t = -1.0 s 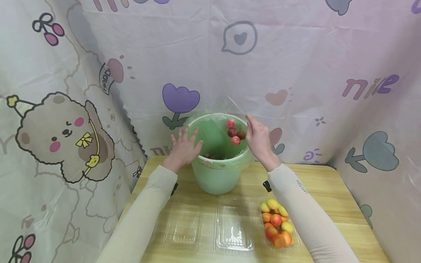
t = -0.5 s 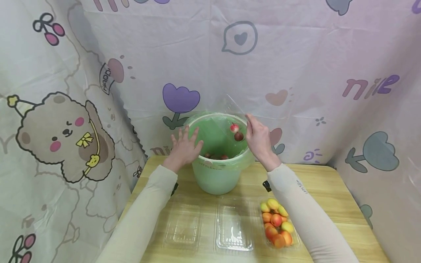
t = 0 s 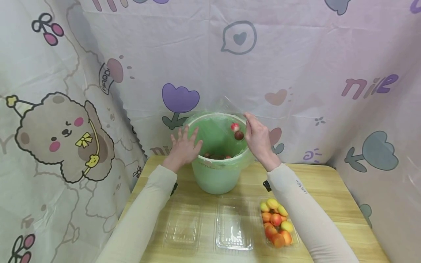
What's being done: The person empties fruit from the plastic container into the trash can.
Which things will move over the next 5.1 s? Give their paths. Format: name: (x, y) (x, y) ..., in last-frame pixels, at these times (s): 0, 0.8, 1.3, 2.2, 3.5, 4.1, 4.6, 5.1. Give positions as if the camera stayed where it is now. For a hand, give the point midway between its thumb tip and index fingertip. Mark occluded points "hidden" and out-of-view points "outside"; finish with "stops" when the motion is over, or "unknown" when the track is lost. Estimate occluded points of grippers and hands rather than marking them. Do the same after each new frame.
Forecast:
small clear plastic container: (230, 121) (229, 120) (233, 119) (245, 117) (270, 137) (268, 148) (267, 155) (266, 161)
right hand: (242, 117) (242, 116) (247, 119) (264, 120) (286, 143) (283, 155) (282, 162) (282, 168)

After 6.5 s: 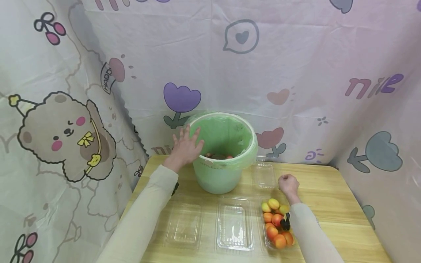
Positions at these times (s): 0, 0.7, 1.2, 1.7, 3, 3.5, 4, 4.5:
right hand: (280, 180) (280, 181) (282, 184) (284, 188) (290, 210) (288, 217) stops

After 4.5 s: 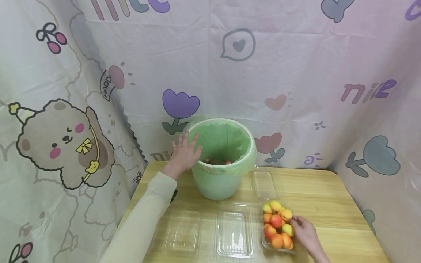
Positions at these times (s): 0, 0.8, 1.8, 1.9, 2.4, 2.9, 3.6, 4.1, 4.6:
clear plastic container for yellow and orange fruit: (278, 226) (281, 205) (278, 169) (277, 167) (276, 156) (272, 143) (259, 133) (250, 129) (244, 126)
right hand: (289, 221) (292, 199) (290, 164) (289, 161) (289, 151) (283, 138) (271, 127) (262, 122) (257, 123)

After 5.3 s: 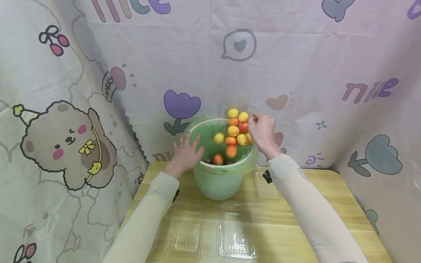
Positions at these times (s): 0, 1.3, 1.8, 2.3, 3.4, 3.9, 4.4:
clear plastic container for yellow and orange fruit: (238, 126) (228, 125) (227, 124) stops
right hand: (251, 122) (241, 112) (241, 113) (241, 111) (239, 110) stops

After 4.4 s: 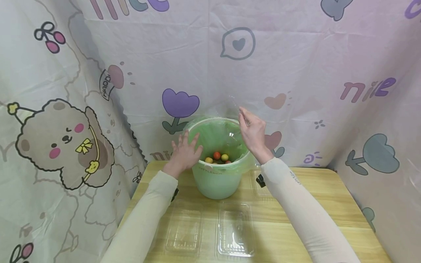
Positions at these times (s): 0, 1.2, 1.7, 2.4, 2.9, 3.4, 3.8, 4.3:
clear plastic container for yellow and orange fruit: (224, 122) (227, 121) (239, 121) (257, 125) (268, 134) (273, 143) (273, 155) (276, 169)
right hand: (236, 110) (242, 109) (252, 107) (269, 113) (284, 122) (293, 137) (294, 149) (296, 163)

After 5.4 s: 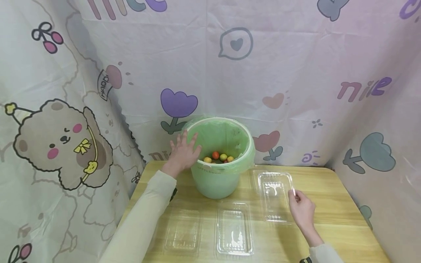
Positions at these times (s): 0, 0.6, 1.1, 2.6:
clear plastic container for yellow and orange fruit: (276, 197) (273, 212) (273, 219) (273, 227)
right hand: (289, 194) (286, 208) (286, 214) (285, 219)

